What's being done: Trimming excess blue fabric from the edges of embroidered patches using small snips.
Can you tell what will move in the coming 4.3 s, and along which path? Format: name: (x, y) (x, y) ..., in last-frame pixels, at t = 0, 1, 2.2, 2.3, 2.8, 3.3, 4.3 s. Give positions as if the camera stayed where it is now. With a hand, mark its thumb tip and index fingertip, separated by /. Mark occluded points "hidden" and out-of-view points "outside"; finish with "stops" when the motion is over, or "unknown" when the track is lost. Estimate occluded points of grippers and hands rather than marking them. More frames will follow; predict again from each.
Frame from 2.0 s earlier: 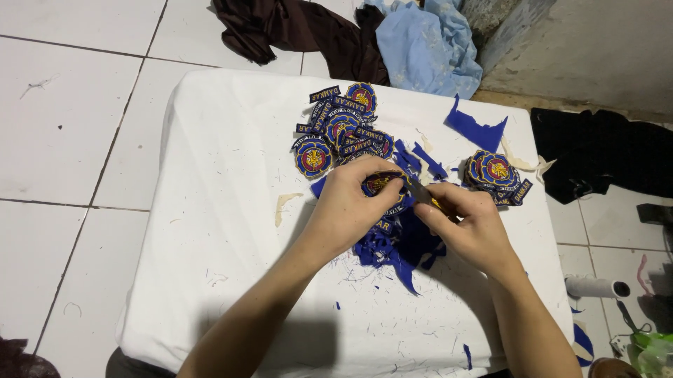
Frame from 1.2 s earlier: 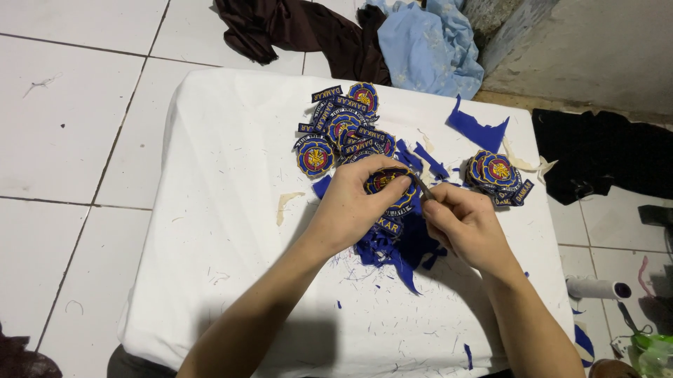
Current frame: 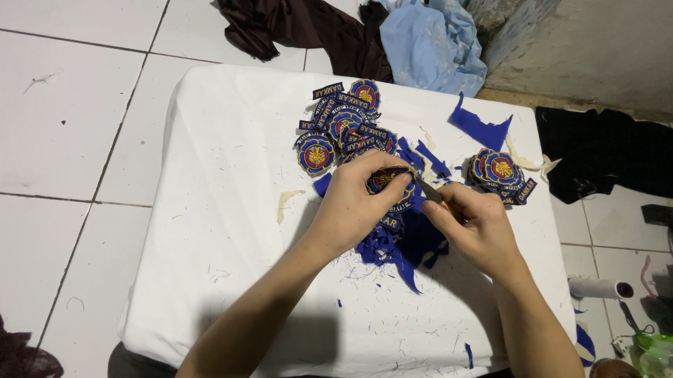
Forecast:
small thread snips: (433, 195) (436, 192) (435, 187) (434, 190) (446, 186) (431, 192) (430, 203)
left hand: (403, 173)/(411, 167) (401, 171)/(410, 168) (408, 169)/(415, 165) (407, 171)/(412, 167) (410, 193)/(414, 176) (402, 181)/(414, 174) (404, 193)/(417, 187)
right hand: (428, 204)/(431, 212) (428, 204)/(433, 209) (435, 202)/(425, 206) (429, 201)/(422, 205) (430, 195)/(432, 180) (424, 202)/(430, 197) (424, 212)/(428, 211)

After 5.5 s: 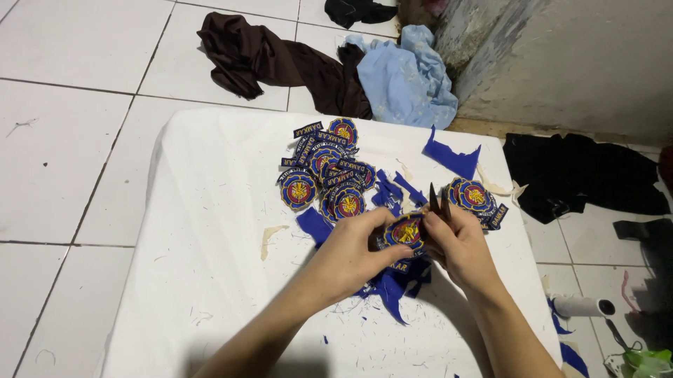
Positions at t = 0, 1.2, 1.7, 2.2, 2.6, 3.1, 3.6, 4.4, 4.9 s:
small thread snips: (439, 207) (457, 197) (504, 182) (505, 175) (447, 204) (425, 227) (419, 226) (426, 219) (421, 241)
embroidered DAMKAR patch: (406, 235) (420, 217) (475, 190) stops
embroidered DAMKAR patch: (348, 204) (348, 204) (341, 208) (350, 208) (396, 206) (398, 252) (387, 240) (367, 221) (385, 234)
left hand: (407, 250)/(398, 239) (390, 213)/(393, 234) (337, 184)/(339, 178) (337, 189)/(324, 182) (364, 193)/(363, 192) (399, 216)/(398, 206) (391, 217)/(387, 210) (380, 213)/(383, 206) (391, 235)/(397, 224)
right hand: (426, 213)/(420, 226) (440, 202)/(438, 215) (497, 179)/(495, 191) (492, 177)/(505, 177) (426, 212)/(425, 190) (396, 226)/(402, 230) (397, 228)/(407, 222) (407, 225)/(421, 212) (408, 232)/(403, 217)

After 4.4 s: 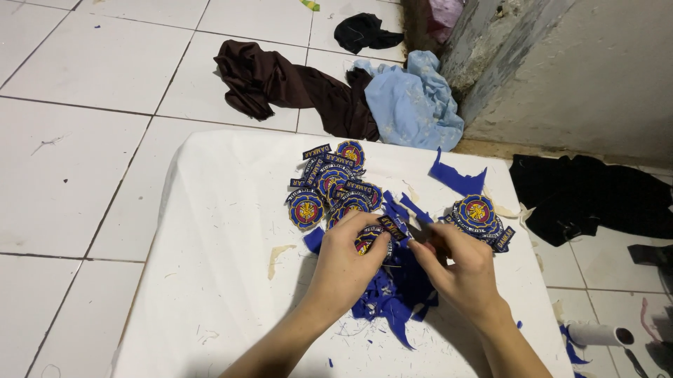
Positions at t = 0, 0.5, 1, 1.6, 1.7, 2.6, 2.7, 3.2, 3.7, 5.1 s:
small thread snips: (431, 239) (426, 262) (404, 260) (413, 235) (412, 236) (419, 233) (418, 233) (429, 231) (445, 233) (421, 262)
embroidered DAMKAR patch: (371, 242) (390, 255) (392, 279) (388, 255) (387, 257) (396, 259) (394, 259) (395, 260) (401, 264) (403, 252)
left hand: (385, 234)/(388, 226) (396, 255)/(402, 245) (399, 255)/(410, 245) (380, 217)/(391, 221) (382, 221)/(395, 225) (405, 243)/(405, 220) (399, 240)/(404, 221) (394, 236)/(399, 218) (390, 237)/(389, 233) (399, 247)/(403, 241)
right hand: (412, 245)/(426, 233) (413, 252)/(408, 237) (416, 252)/(411, 237) (407, 247)/(421, 239) (405, 248)/(421, 238) (412, 249)/(421, 237) (410, 250)/(422, 238) (424, 244)/(427, 234) (413, 243)/(421, 242) (401, 247)/(409, 242)

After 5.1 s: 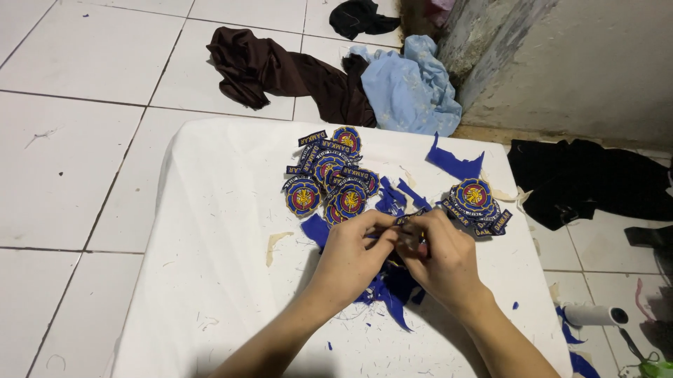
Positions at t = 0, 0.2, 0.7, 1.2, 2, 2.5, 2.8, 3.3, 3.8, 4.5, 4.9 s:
small thread snips: (419, 246) (414, 249) (419, 262) (437, 228) (452, 235) (421, 245) (416, 249) (440, 211) (409, 221) (404, 225) (404, 226)
embroidered DAMKAR patch: (401, 236) (399, 236) (382, 223) (391, 248) (382, 248) (386, 241) (385, 246) (387, 239) (385, 236) (384, 241) (383, 242)
left hand: (396, 231)/(400, 226) (393, 221)/(397, 226) (367, 203)/(369, 211) (383, 211)/(393, 218) (379, 211)/(389, 215) (392, 227)/(394, 225) (393, 236)/(394, 234) (373, 209)/(385, 210) (379, 210)/(391, 204) (384, 213)/(395, 212) (381, 210)/(389, 208)
right hand: (398, 232)/(407, 227) (401, 239)/(404, 235) (392, 258)/(389, 227) (413, 227)/(418, 212) (414, 238)/(432, 230) (404, 226)/(401, 228) (400, 232)/(407, 234) (424, 215)/(430, 212) (401, 235)/(414, 229) (399, 235)/(405, 236) (398, 238)/(405, 237)

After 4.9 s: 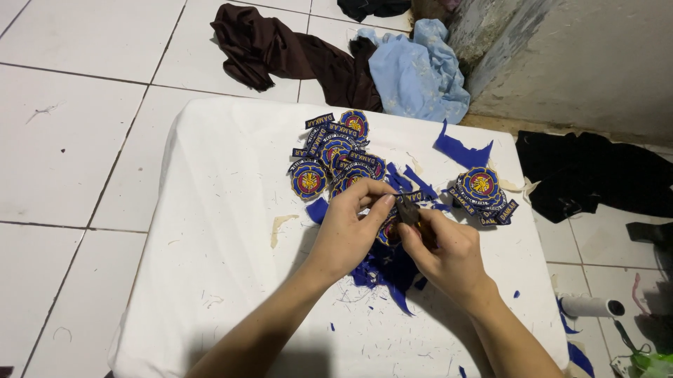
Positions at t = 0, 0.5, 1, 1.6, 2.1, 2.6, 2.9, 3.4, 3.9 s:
small thread snips: (411, 213) (409, 214) (420, 228) (442, 227) (418, 214) (420, 213) (435, 217) (457, 209) (432, 208)
embroidered DAMKAR patch: (390, 228) (388, 227) (401, 221) (399, 215) (392, 219) (390, 220) (395, 220) (407, 209) (387, 200)
left hand: (389, 196)/(397, 194) (385, 193)/(392, 191) (389, 196)/(394, 190) (382, 193)/(380, 186) (382, 194)/(381, 190) (381, 193)/(382, 189) (394, 201)/(387, 188) (397, 196)/(401, 197) (381, 191)/(394, 198)
right hand: (404, 224)/(412, 224) (406, 225)/(410, 227) (399, 225)/(410, 203) (417, 227)/(424, 211) (412, 222)/(422, 205) (415, 218)/(421, 207) (413, 224)/(414, 218) (425, 212)/(427, 217) (421, 221)/(428, 209)

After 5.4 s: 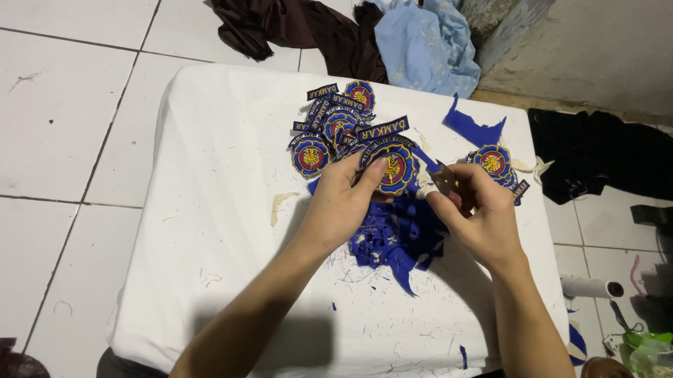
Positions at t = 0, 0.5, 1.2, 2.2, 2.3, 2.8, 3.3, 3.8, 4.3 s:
small thread snips: (448, 183) (476, 179) (462, 190) (450, 189) (434, 184) (423, 187) (424, 189) (418, 190) (467, 183)
embroidered DAMKAR patch: (392, 168) (420, 185) (408, 199) (401, 186) (402, 187) (400, 194) (398, 198) (394, 198) (403, 198)
left hand: (385, 157)/(402, 167) (389, 170)/(398, 170) (393, 162)/(396, 159) (397, 182)/(392, 164) (402, 185)/(400, 172) (401, 186)/(407, 178) (402, 187)/(411, 176) (391, 171)/(406, 177) (393, 173)/(407, 175)
right hand: (431, 193)/(439, 177) (446, 182)/(446, 184) (430, 194)/(437, 198) (431, 189)/(452, 175) (422, 189)/(439, 175) (418, 194)/(433, 187) (422, 195)/(427, 191) (413, 200)/(424, 189) (438, 185)/(437, 177)

